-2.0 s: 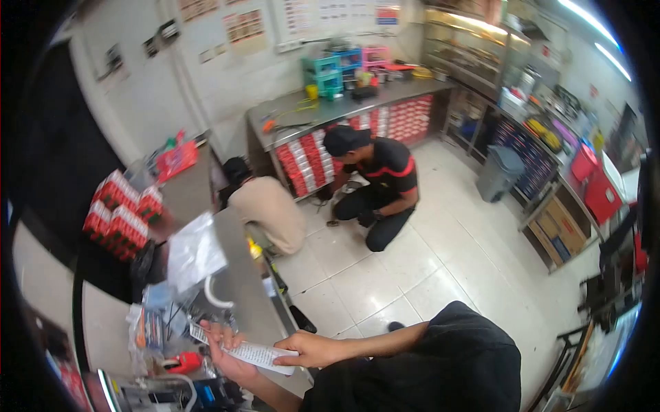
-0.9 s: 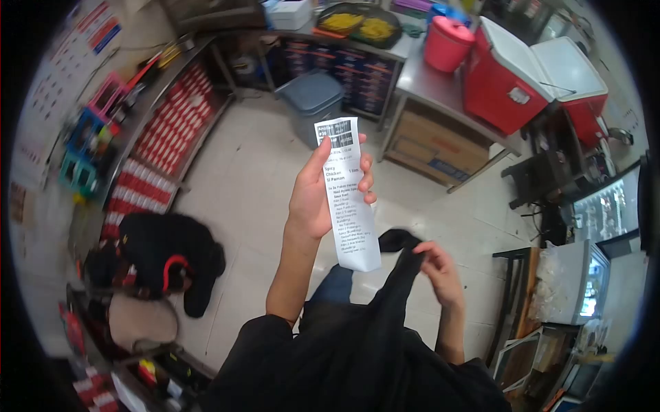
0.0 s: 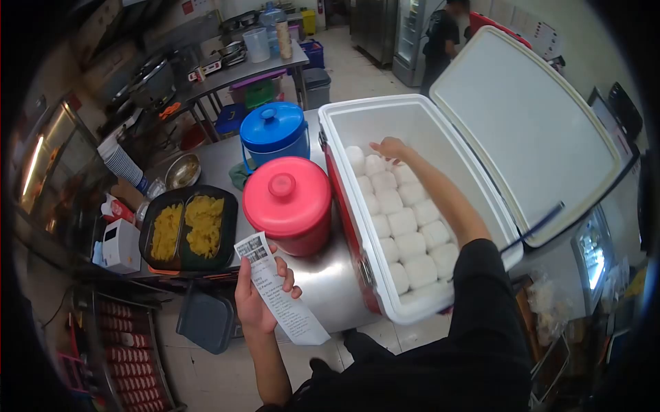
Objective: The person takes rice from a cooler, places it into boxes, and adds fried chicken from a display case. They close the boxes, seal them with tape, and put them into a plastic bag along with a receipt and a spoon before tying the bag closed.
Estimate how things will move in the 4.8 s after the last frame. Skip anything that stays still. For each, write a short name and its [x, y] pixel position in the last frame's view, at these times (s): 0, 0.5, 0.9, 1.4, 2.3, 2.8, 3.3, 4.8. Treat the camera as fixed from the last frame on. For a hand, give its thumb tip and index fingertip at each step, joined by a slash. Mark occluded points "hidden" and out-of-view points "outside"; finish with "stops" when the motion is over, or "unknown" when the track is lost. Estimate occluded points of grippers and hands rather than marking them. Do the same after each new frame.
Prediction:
printed paper receipt: [276, 290] [290, 233] [311, 221] [359, 176] [349, 261] [153, 371] [115, 384] hidden
wrapped white rice ball: [376, 165] [389, 153] [389, 155] [394, 139] [373, 190] [138, 352] [104, 373] [96, 372]
red and white cooler lid: [526, 134] [526, 134] [526, 134] [526, 134] [511, 122] hidden hidden hidden
left hand: [244, 257]/[275, 245] [264, 199]/[294, 190] [294, 182]/[318, 180] [365, 131]/[365, 139] [297, 192]/[331, 176] unknown
right hand: [369, 149]/[380, 153] [382, 146]/[395, 144] [377, 149]/[387, 149] [388, 126]/[388, 125] [580, 133]/[572, 105] unknown

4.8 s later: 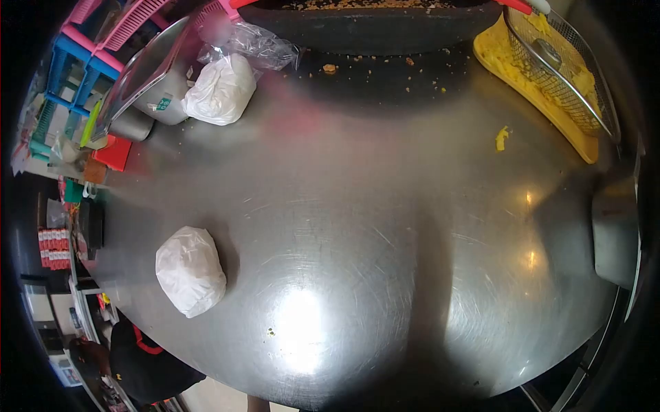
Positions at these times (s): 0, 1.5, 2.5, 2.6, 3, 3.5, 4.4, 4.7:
printed paper receipt: hidden outside [139, 349] [135, 339] [147, 323] [138, 351] outside outside
wrapped white rice ball: [191, 271] [191, 271] [191, 271] [183, 272] [96, 248] [124, 240] stops
wrapped white rice ball: [220, 90] [220, 90] [220, 90] [220, 90] [220, 90] [220, 90] [203, 101] [173, 46]
red and white takeaway box: hidden hidden [87, 263] [96, 253] [105, 226] stops
red and white takeaway box: hidden [484, 401] [329, 122] [329, 122] [329, 122] [307, 122] [160, 336] [171, 331]
left hand: [260, 350]/[261, 341] outside [83, 289]/[109, 281] [106, 287]/[121, 282] [114, 274]/[123, 272] [118, 306]/[147, 300] [160, 384]/[170, 373] [179, 377]/[193, 377]

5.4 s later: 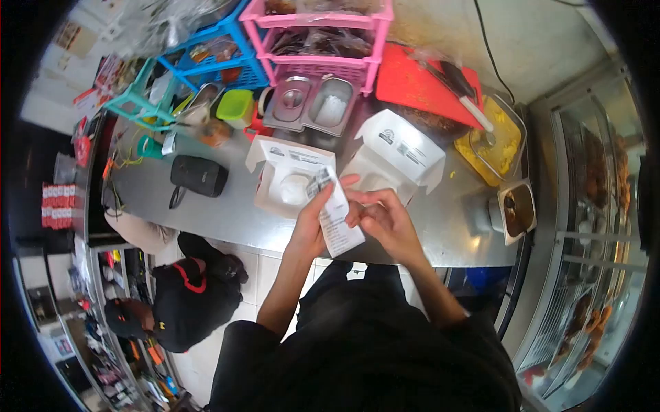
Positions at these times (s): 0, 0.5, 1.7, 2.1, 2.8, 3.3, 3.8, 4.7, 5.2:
printed paper receipt: [334, 213] [342, 196] [97, 149] [101, 145] [123, 139] [146, 185] [164, 198] [283, 243] [281, 239]
orange sauce packet: hidden hidden hidden hidden [278, 154] [273, 171] [269, 183] stops
orange sauce packet: hidden hidden hidden hidden [300, 152] [287, 171] [386, 175] [377, 168] [377, 168]
left hand: [327, 180]/[354, 176] [287, 119]/[333, 88] [94, 148]/[105, 127] [94, 145]/[104, 126] [115, 135]/[129, 116] [140, 176]/[163, 155] [152, 180]/[181, 160] [288, 218]/[295, 222] [229, 217]/[243, 229]
right hand: [357, 223]/[359, 202] [356, 262]/[347, 255] [182, 65]/[182, 54] [203, 51]/[200, 39] [259, 148]/[258, 140] [263, 176]/[266, 157] [363, 174]/[363, 164] [291, 217]/[292, 209] [444, 49]/[449, 48]

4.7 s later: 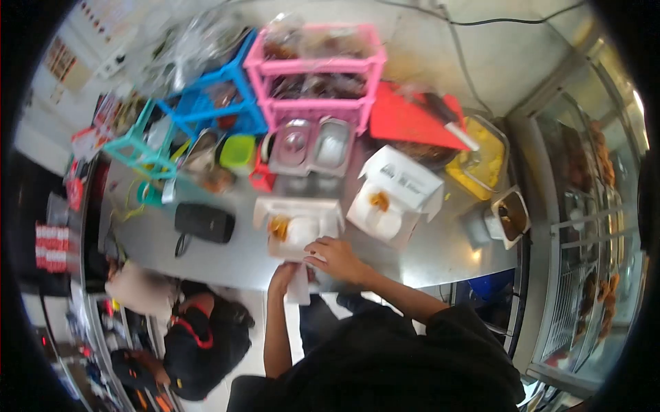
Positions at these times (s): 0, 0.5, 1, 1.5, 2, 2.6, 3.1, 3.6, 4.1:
sliding glass door: hidden hidden [602, 282] [602, 282] [610, 290] [626, 274] hidden hidden hidden
left hand: [301, 258]/[308, 262] [246, 262]/[260, 272] [438, 244]/[428, 247] [454, 381]/[450, 376] [554, 347]/[554, 346] [613, 325]/[616, 317] [623, 284]/[622, 278] [623, 280]/[622, 276] [622, 286]/[623, 280]
right hand: [310, 257]/[310, 249] [428, 82]/[432, 81] [422, 234]/[416, 225] [521, 356]/[518, 339] unknown

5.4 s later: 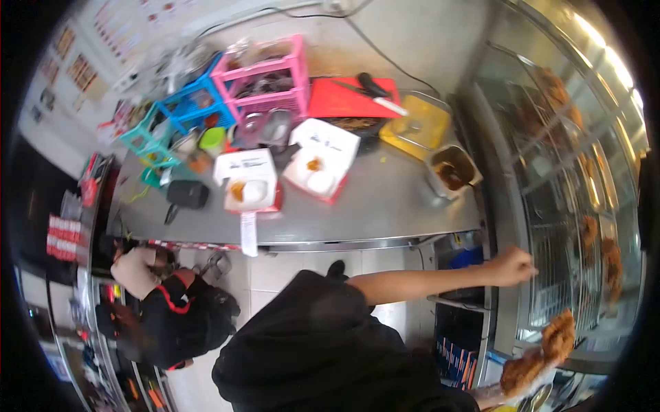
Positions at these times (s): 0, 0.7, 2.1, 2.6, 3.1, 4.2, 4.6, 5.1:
fried chicken piece: [521, 372] [265, 191] [265, 191] [265, 191] [265, 191] hidden hidden hidden
fried chicken piece: [558, 337] [290, 187] [331, 175] stops
white-handled knife: [373, 99] [373, 99] [373, 99] [372, 100] [346, 99] [345, 105] stops
left hand: [530, 269]/[524, 271] [195, 204]/[200, 207] [355, 89]/[352, 86] [324, 74]/[340, 77] [318, 96]/[331, 100] [228, 196]/[230, 191] [237, 210]/[240, 193] [233, 193]/[228, 187]
right hand: [552, 358]/[563, 338] [281, 165]/[291, 164] [358, 82]/[364, 83] [393, 106]/[398, 98] [341, 111]/[349, 108] [274, 189]/[281, 177] [267, 205]/[261, 188] [347, 185]/[355, 183]

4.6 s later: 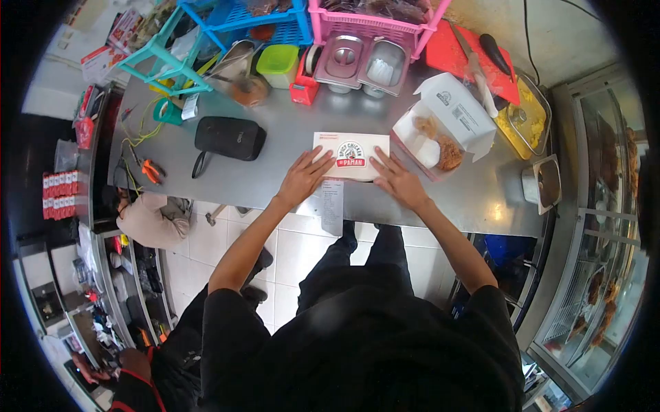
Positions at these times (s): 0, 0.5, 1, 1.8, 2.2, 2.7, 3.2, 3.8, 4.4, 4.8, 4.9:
wrapped white rice ball: [426, 151] [426, 151] [379, 163] hidden hidden hidden hidden hidden hidden hidden hidden
red and white takeaway box: [351, 157] [351, 158] hidden hidden [389, 121] stops
red and white takeaway box: [441, 130] [446, 137] [385, 132] [352, 153] [353, 150] [359, 144] [388, 119] [388, 119] [394, 119] [397, 155] [411, 167]
orange sauce packet: [423, 126] [423, 126] [358, 135] hidden hidden hidden hidden hidden hidden hidden hidden
fried chicken piece: [449, 156] [449, 156] [411, 149] hidden hidden hidden hidden hidden hidden hidden hidden
strip of clear tape: hidden hidden hidden hidden hidden hidden [299, 99] [285, 136] [374, 182] hidden hidden
left hand: [327, 179]/[335, 157] [320, 153]/[308, 140] [316, 137]/[324, 126] [307, 146]/[307, 143] [321, 178]/[330, 150] [318, 137]/[328, 140] [285, 89]/[294, 96] [299, 91]/[299, 92] [395, 126]/[402, 104] [396, 151]/[413, 120] [416, 162]/[430, 135]
right hand: [377, 182]/[372, 158] [465, 171]/[468, 168] [439, 162]/[437, 159] [405, 149]/[397, 147] [379, 180]/[375, 153] [393, 145]/[396, 137] [305, 88]/[313, 86] [281, 136]/[286, 137] [378, 179]/[373, 184] [409, 169]/[408, 171] [434, 178]/[432, 181]

